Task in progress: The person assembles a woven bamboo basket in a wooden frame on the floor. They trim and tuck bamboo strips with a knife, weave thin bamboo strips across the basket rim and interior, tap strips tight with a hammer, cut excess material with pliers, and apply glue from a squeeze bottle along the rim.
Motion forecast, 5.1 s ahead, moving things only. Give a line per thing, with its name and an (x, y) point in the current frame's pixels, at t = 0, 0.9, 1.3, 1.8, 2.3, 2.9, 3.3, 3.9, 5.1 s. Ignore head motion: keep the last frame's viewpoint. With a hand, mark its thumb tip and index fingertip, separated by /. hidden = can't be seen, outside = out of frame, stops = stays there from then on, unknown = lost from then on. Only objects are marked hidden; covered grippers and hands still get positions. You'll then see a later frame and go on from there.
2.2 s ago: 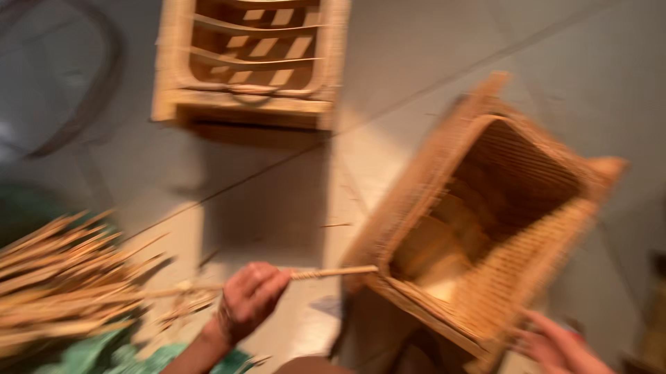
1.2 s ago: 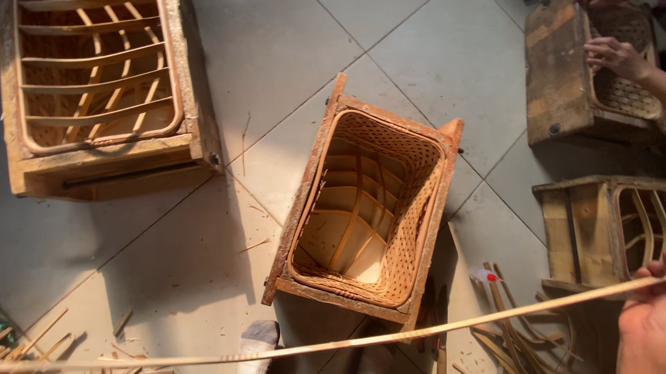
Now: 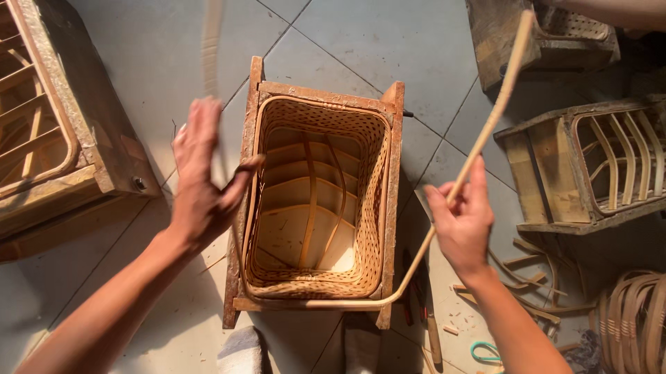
long thin bamboo strip: (317, 304) (308, 283) (311, 286) (322, 323) (304, 330) (303, 340) (325, 325) (328, 333) (316, 328)
woven basket in wooden frame: (315, 197) (315, 197) (312, 199) (308, 225) (310, 226) (308, 236) (318, 238) (320, 237) (314, 234)
left hand: (252, 169)/(209, 113) (284, 195)/(279, 171) (283, 280)/(243, 280) (289, 325)/(260, 331) (372, 330)/(364, 328) (375, 341)/(365, 343) (360, 134)/(375, 94) (323, 163)/(324, 159) (351, 161)/(332, 135)
right hand: (436, 190)/(476, 153) (362, 184)/(371, 152) (373, 186)/(385, 155) (375, 213)/(386, 180) (376, 209)/(387, 176) (376, 220)/(385, 189) (380, 224)/(383, 189) (367, 224)/(398, 192) (371, 167)/(382, 153)

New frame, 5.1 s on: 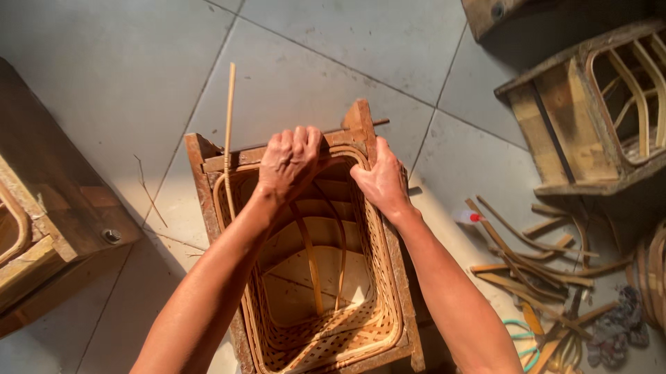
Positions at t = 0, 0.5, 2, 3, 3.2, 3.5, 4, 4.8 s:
long thin bamboo strip: (328, 351) (328, 360) (334, 351) (336, 357) (335, 362) (336, 361) (339, 365) hidden
woven basket in wooden frame: (307, 255) (304, 266) (304, 266) (304, 266) (304, 266) (304, 266) (290, 269) hidden
left hand: (336, 161)/(309, 137) (277, 159)/(253, 122) (251, 192)/(204, 174) (222, 203)/(183, 188) (219, 201)/(171, 183) (258, 180)/(270, 160) (240, 195)/(255, 178) unknown
right hand: (359, 165)/(369, 145) (320, 287)/(316, 265) (267, 171)/(274, 167) (314, 161)/(303, 155) (315, 160)/(303, 155) (314, 164)/(305, 158) (479, 237)/(490, 219) (467, 328)/(468, 317)

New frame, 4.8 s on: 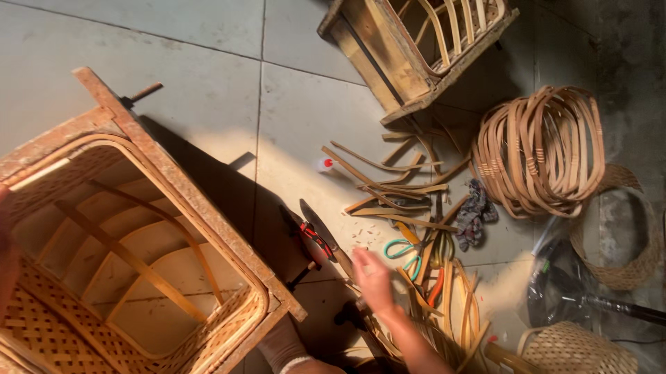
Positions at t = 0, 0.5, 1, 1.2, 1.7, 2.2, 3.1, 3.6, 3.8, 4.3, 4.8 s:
long thin bamboo strip: hidden hidden (234, 341) (226, 346) (218, 346) (209, 348) (203, 353) (198, 355) (195, 356) (186, 357) (184, 356)
woven basket in wooden frame: hidden hidden (128, 262) (117, 266) (114, 272) (64, 292) (48, 294) (36, 290) (30, 292) (26, 285) (24, 279)
pruning shears with yellow and black handles: (408, 231) (406, 220) (404, 210) (401, 209) (372, 230) (386, 236) (157, 215) (139, 217) (141, 218) (135, 210) (130, 212)
right hand: (355, 257)/(355, 247) (403, 228)/(402, 223) (395, 222)/(408, 192) (395, 217)/(408, 191) (406, 219)/(433, 195) (375, 237)/(393, 215) (152, 255)/(143, 222) (128, 251)/(140, 239) (127, 252)/(138, 237) (119, 240)/(127, 222) (122, 240)/(127, 232)

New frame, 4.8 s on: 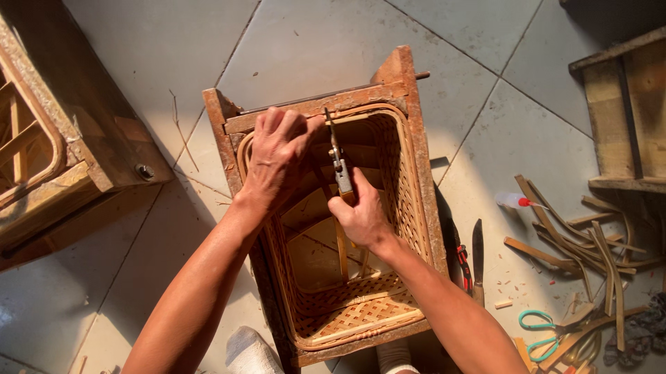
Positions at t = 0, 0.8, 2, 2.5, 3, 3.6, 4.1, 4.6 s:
long thin bamboo strip: (359, 330) (381, 326) (387, 320) (381, 324) (369, 331) (364, 334) (368, 329) (379, 329)
pruning shears with yellow and black handles: (342, 177) (459, 134) stops
left hand: (308, 141)/(319, 114) (327, 132)/(334, 118) (322, 152)/(331, 135) (325, 146)/(326, 138) (324, 142)/(324, 137) (322, 145)/(312, 150) (317, 129)/(325, 127) (307, 136)/(319, 128)
right hand: (336, 200)/(339, 193) (450, 128)/(487, 104) (338, 131)/(339, 131) (374, 133)/(392, 108) (395, 145)/(422, 97) (425, 312)/(427, 306) (338, 349)/(335, 331) (310, 357)/(314, 348)

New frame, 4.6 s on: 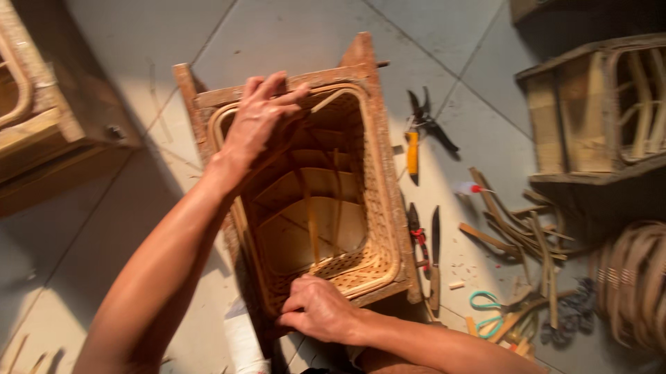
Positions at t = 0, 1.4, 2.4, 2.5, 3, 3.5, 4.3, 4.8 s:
long thin bamboo strip: (349, 292) (338, 300) (330, 305) (327, 303) (329, 303) (337, 299) (358, 284) (364, 280)
hammer with wooden handle: hidden (428, 353) (444, 282) (429, 272) (417, 275) (337, 299) (409, 140) (395, 161)
left hand: (287, 112)/(299, 106) (276, 113)/(290, 107) (293, 119)/(291, 118) (295, 120)/(291, 121) (301, 120)/(292, 118) (294, 116)/(295, 117) (287, 122)/(293, 113) (265, 134)/(271, 127)
right hand: (281, 323)/(286, 315) (422, 362)/(423, 332) (423, 283)/(424, 258) (410, 277)/(409, 253) (398, 275)/(392, 256) (329, 308)/(329, 297) (396, 136)/(406, 127) (368, 131)/(361, 131)

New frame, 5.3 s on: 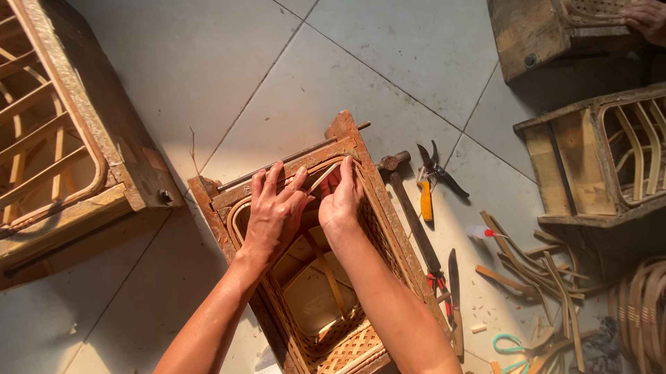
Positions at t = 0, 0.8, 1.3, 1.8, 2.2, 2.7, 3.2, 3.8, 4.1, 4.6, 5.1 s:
long thin bamboo strip: (359, 360) (369, 354) (373, 354) (375, 348) (377, 349) (386, 338) (374, 341) (363, 349) (360, 349) (373, 342) (381, 331)
pruning shears with yellow and black handles: (432, 177) (432, 177) (432, 177) (432, 177) (432, 177) (431, 176) (365, 216) (318, 221) (318, 221) (445, 161) (439, 172)
left hand: (309, 198)/(299, 197) (292, 197)/(304, 189) (285, 203)/(295, 196) (297, 196)/(292, 190) (297, 208)/(290, 198) (298, 201)/(301, 183) (285, 191)/(290, 177) (284, 191)/(293, 174) (286, 194)/(292, 176) (286, 194)/(303, 178) (300, 188)/(293, 179)
right hand: (351, 159)/(348, 160) (256, 224)/(279, 202) (236, 216)/(269, 181) (309, 180)/(308, 184) (296, 174)/(296, 185) (412, 199)/(454, 169) (359, 244)/(354, 227) (317, 247)/(314, 203) (319, 242)/(314, 210) (437, 178)/(450, 160) (351, 195)/(341, 190)

